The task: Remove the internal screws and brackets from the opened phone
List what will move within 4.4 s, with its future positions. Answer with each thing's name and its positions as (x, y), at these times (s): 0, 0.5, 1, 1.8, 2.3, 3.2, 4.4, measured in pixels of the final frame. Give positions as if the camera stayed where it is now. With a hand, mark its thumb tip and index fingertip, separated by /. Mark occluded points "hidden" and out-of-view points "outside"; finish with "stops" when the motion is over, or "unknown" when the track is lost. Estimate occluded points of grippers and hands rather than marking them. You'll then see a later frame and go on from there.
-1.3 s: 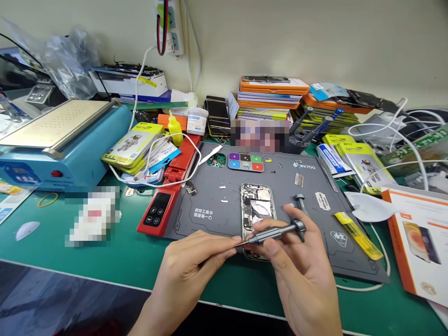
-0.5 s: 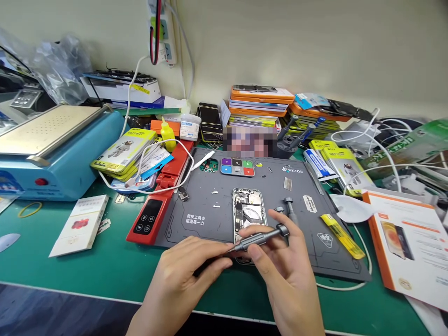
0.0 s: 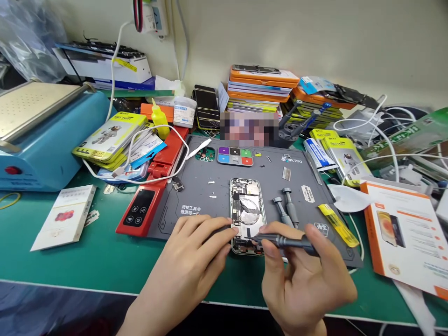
grey precision screwdriver: (281, 241) (267, 232) (268, 228) (273, 246) (271, 245) (270, 244) (270, 231)
left hand: (224, 240)/(240, 230) (225, 241)/(240, 232) (224, 241)/(239, 232) (230, 241)/(240, 234) (233, 245)/(242, 234) (230, 244)/(241, 233) (234, 251)/(238, 234)
right hand: (268, 236)/(303, 220) (255, 234)/(274, 210) (254, 231)/(275, 206) (259, 248)/(290, 226) (258, 247)/(291, 224) (259, 247)/(289, 224) (252, 232)/(283, 213)

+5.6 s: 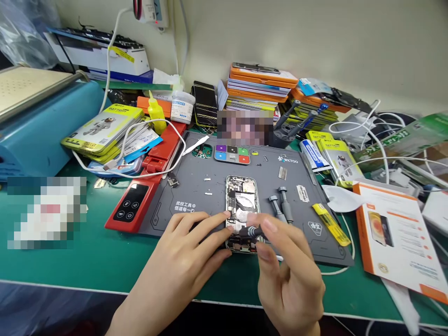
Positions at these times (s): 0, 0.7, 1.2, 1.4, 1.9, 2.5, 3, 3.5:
right hand: (254, 238)/(270, 221) (259, 239)/(271, 225) (257, 240)/(265, 224) (256, 240)/(268, 225) (256, 243)/(274, 231) (256, 241)/(275, 228) stops

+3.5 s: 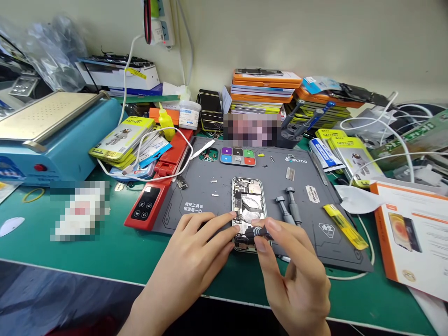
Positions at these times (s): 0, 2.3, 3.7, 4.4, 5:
grey precision screwdriver: (258, 231) hidden (320, 218) (258, 203) (217, 192)
left hand: (229, 240)/(243, 228) (237, 248)/(242, 227) (230, 260)/(241, 233) (230, 271)/(232, 255) (229, 282)/(210, 281)

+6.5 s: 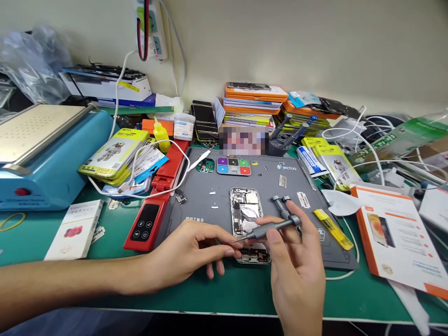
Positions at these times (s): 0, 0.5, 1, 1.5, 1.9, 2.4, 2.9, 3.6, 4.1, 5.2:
grey precision screwdriver: (269, 229) (270, 232) (267, 237) (267, 241) (267, 241) (266, 241) (266, 241) (267, 228) (257, 226) (249, 230)
left hand: (238, 251)/(245, 248) (237, 250)/(244, 255) (238, 257)/(244, 263) (239, 266)/(246, 269) (238, 262)/(248, 269) (238, 263)/(249, 270) (239, 268)/(251, 272) (231, 290)/(241, 279) (226, 275)/(238, 263) (230, 274)/(239, 263)
right hand: (274, 227)/(286, 203) (275, 228)/(286, 205) (273, 233)/(281, 208) (275, 236)/(282, 212) (276, 236)/(282, 211) (273, 234)/(281, 210) (274, 236)/(281, 210) (256, 227)/(274, 206) (248, 229)/(256, 206) (257, 238)/(256, 219)

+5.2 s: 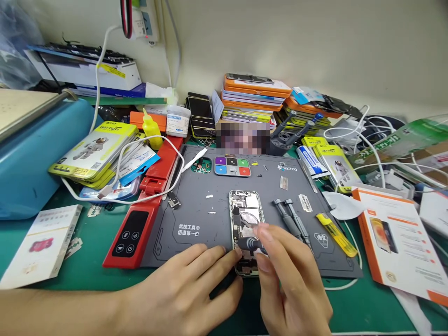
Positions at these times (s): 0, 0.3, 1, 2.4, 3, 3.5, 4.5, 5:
grey precision screwdriver: (253, 245) (251, 245) (254, 244) (318, 258) stops
small silver metal bracket: (209, 196) (209, 196) (209, 196) (210, 193) hidden hidden hidden (241, 242)
left hand: (231, 294)/(239, 278) (233, 299)/(241, 277) (234, 301)/(241, 277) (214, 195)/(207, 197) (225, 240)/(217, 237) (213, 239)/(213, 232) (223, 244)/(220, 242) (243, 249)/(235, 248)
right hand: (260, 250)/(264, 235) (261, 251)/(263, 232) (256, 247)/(257, 228) (309, 260)/(338, 232) (306, 261)/(334, 231) (304, 262)/(332, 232) (307, 262)/(331, 230) (306, 262)/(337, 232)

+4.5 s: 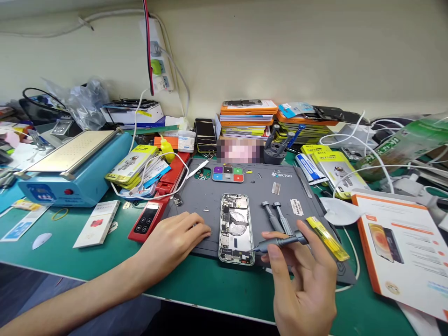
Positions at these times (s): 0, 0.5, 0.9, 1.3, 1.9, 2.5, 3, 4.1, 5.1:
grey precision screwdriver: (279, 243) (278, 243) (278, 243) (279, 243) (281, 236) (216, 206) (229, 202) (252, 228) (249, 226)
left hand: (207, 231)/(208, 232) (223, 236)/(220, 238) (223, 234)/(221, 237) (223, 235)/(223, 236) (217, 272)/(204, 283) (214, 263)/(191, 267) (215, 249)/(198, 260) (222, 238)/(229, 246) (221, 240)/(228, 244)
right hand: (270, 245)/(293, 220) (269, 246)/(296, 221) (270, 245)/(293, 221) (272, 246)/(297, 223) (270, 236)/(300, 241) (215, 207)/(207, 211) (228, 204)/(230, 198) (249, 225)/(273, 204) (249, 222)/(267, 202)

